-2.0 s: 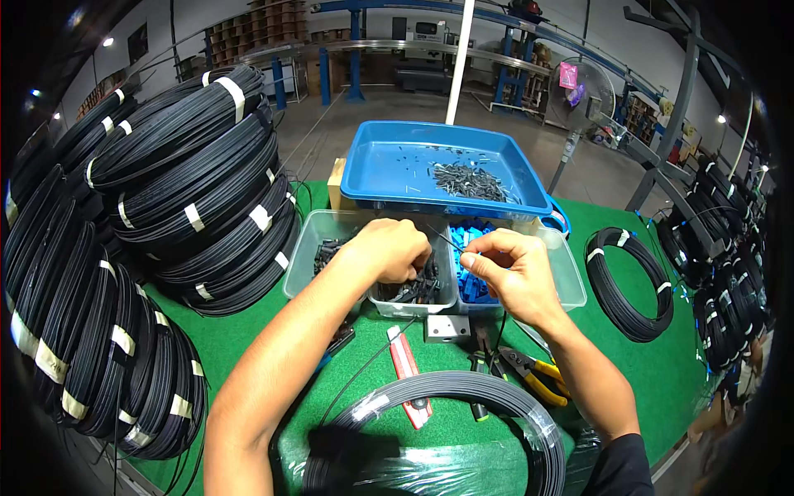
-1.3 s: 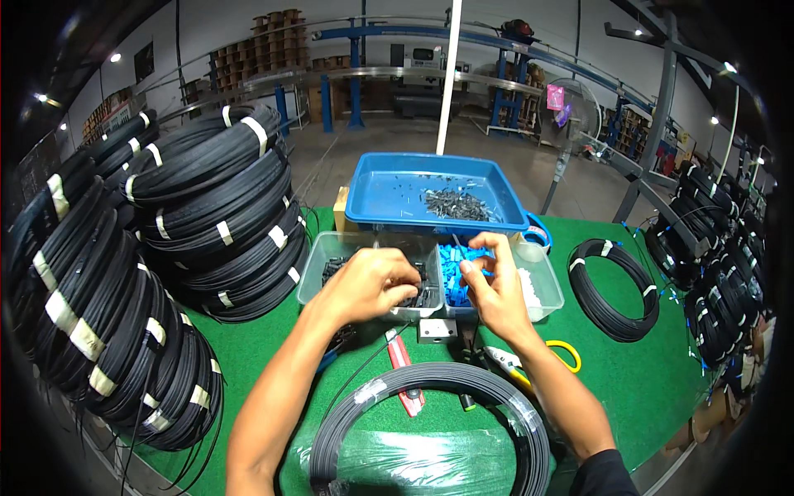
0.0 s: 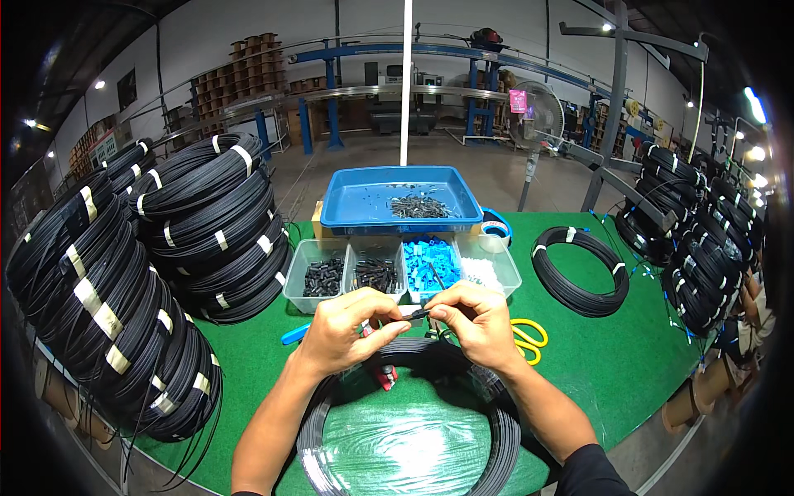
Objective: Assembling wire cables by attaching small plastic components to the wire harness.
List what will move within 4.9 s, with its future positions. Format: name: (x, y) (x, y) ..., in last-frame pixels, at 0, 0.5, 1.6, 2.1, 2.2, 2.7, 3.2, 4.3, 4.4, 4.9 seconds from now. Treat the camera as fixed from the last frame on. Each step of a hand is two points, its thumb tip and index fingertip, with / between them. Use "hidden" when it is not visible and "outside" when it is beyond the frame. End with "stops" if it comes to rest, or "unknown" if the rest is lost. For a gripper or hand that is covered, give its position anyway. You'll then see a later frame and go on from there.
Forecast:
small black connector: (416, 315) (417, 316) (416, 318) (413, 319) (413, 317) (429, 303) (411, 315) (373, 301) (373, 302) (377, 309)
left hand: (401, 327)/(396, 314) (404, 329)/(404, 315) (403, 336)/(401, 321) (404, 334)/(410, 312) (400, 329)/(408, 307) (391, 328)/(414, 300) (398, 329)/(404, 308) (367, 303)/(342, 265) (363, 302)/(341, 267) (370, 308)/(347, 267)
right hand: (432, 310)/(430, 309) (431, 314)/(428, 313) (431, 315)/(430, 315) (430, 315)/(429, 313) (431, 315)/(427, 310) (456, 287)/(451, 277) (458, 290)/(451, 284) (440, 314)/(431, 301) (441, 318)/(432, 304) (436, 334)/(426, 319)

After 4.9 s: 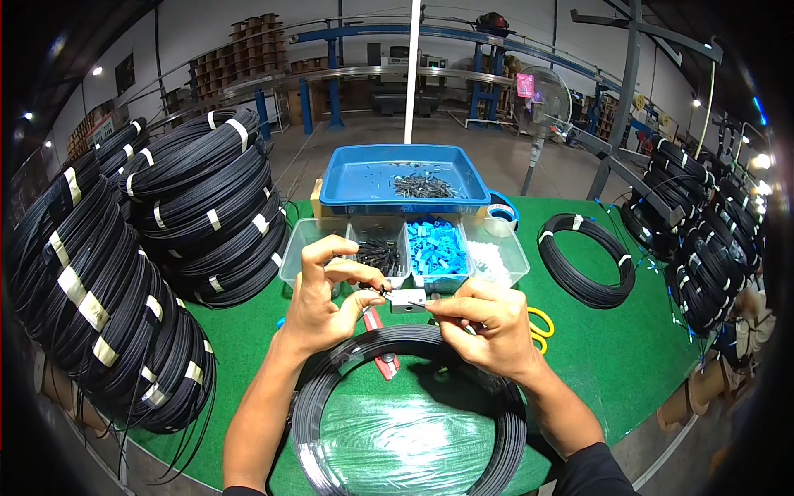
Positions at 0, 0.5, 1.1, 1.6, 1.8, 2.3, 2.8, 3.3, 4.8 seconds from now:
small black connector: (381, 294) (385, 297) (392, 300) (400, 305) (401, 306) (402, 314) (404, 315) (406, 318) (425, 320)
left hand: (372, 293)/(350, 248) (380, 298)/(359, 252) (388, 301)/(369, 255) (383, 300)/(362, 249) (383, 301)/(364, 256) (383, 307)/(365, 267) (384, 306)/(363, 275) (385, 305)/(364, 286) (404, 318)/(415, 312)
right hand: (443, 322)/(434, 306) (443, 325)/(433, 309) (441, 325)/(433, 310) (432, 324)/(422, 306) (426, 323)/(419, 308) (424, 331)/(417, 314) (418, 326)/(420, 311) (420, 329)/(422, 312) (428, 322)/(445, 314)

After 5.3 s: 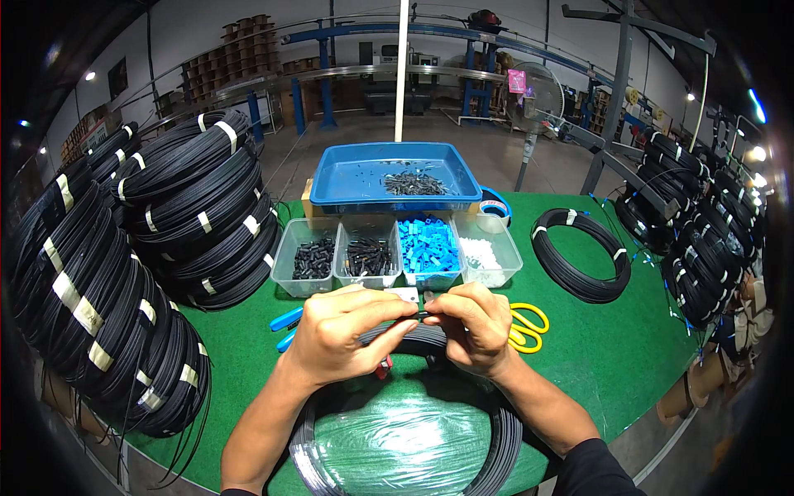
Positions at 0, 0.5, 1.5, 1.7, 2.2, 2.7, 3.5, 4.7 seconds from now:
small black connector: (421, 315) (405, 299) (415, 307) (418, 311) (418, 319) (422, 327) (416, 311) (418, 312)
left hand: (408, 325)/(411, 307) (392, 307)/(390, 293) (399, 317)/(401, 303) (401, 309)/(403, 307) (404, 331)/(405, 320) (409, 335)/(408, 328) (405, 325)/(403, 312) (408, 327)/(410, 316)
right hand: (425, 315)/(432, 302) (439, 309)/(428, 275) (438, 316)/(429, 309) (439, 325)/(434, 316) (426, 327)/(430, 312) (427, 333)/(433, 320) (432, 323)/(431, 313) (435, 325)/(431, 319)

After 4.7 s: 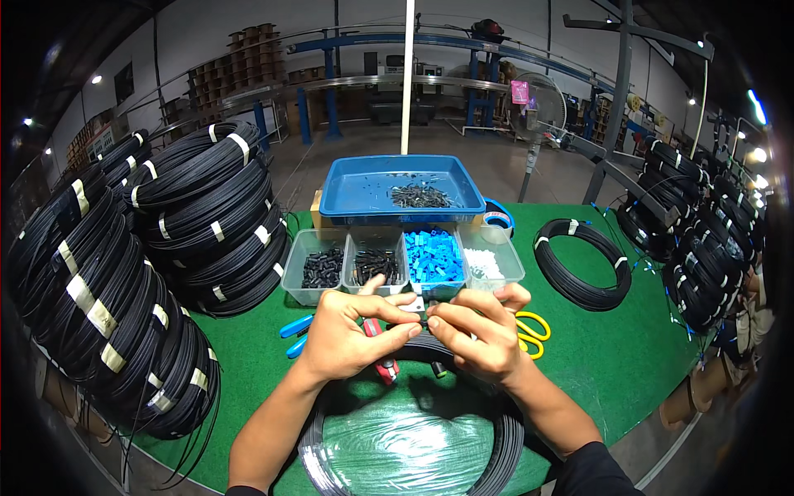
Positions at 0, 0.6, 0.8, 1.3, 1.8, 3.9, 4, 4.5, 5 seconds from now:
left hand: (413, 334)/(415, 324) (411, 342)/(414, 329) (416, 339)/(413, 341) (415, 341)/(415, 343) (416, 341)/(417, 330) stops

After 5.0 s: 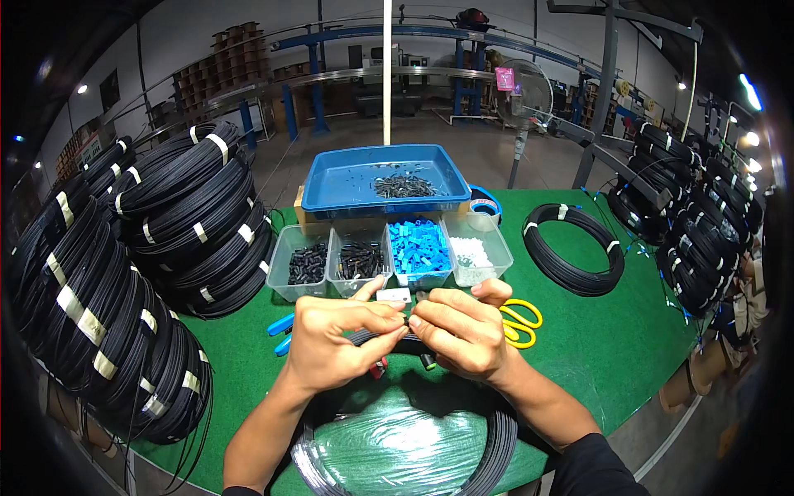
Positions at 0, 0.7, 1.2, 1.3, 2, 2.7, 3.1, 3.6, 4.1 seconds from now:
small black connector: (407, 320) (404, 315) (405, 329) (402, 326) (397, 307) (388, 308) (389, 316) stops
left hand: (397, 331)/(397, 322) (393, 324)/(394, 313) (392, 342)/(397, 333) (389, 338)/(392, 327) (380, 318)/(384, 287) (376, 309)/(350, 270) (381, 318)/(357, 280) stops
right hand: (417, 328)/(418, 326) (422, 323)/(419, 319) (414, 332)/(416, 324) (415, 330)/(416, 323) (427, 318)/(414, 305) (426, 331)/(397, 311) (425, 341)/(393, 315) (429, 336)/(393, 315) (433, 343)/(390, 312)

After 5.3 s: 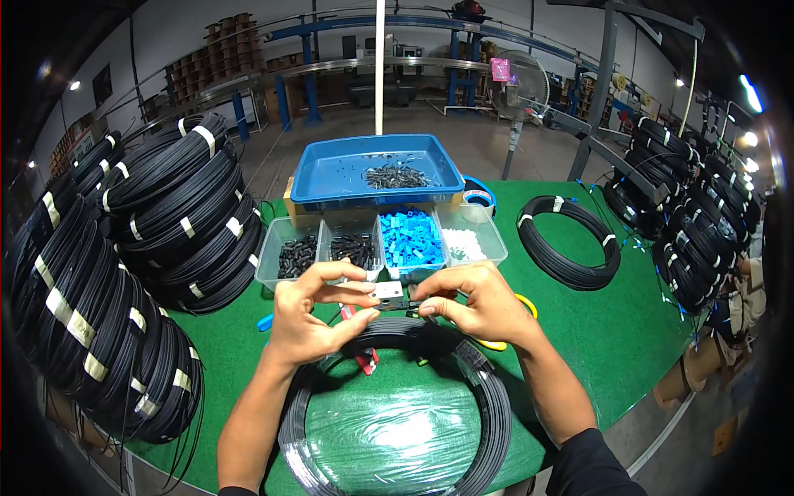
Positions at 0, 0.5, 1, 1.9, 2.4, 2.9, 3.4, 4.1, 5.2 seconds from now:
small black connector: (399, 309) (455, 227) (453, 223) (440, 224) (419, 259) (416, 280) (410, 306) (405, 302) (402, 316)
small blue connector housing: hidden hidden hidden hidden (344, 255) (354, 285) (358, 297) (374, 300) (375, 313)
left hand: (369, 312)/(357, 272) (393, 261)/(400, 257) (407, 252)/(416, 249) (409, 260)/(416, 251) (344, 260)/(343, 249) (347, 290)/(347, 277) (356, 304)/(355, 290) (368, 307)/(366, 292) (377, 322)/(368, 282)
right hand: (423, 306)/(420, 294) (468, 234)/(473, 240) (464, 234)/(470, 240) (454, 236)/(457, 239) (441, 266)/(440, 256) (441, 287)/(449, 277) (435, 316)/(446, 302) (433, 315)/(441, 302) (418, 326)/(421, 310)

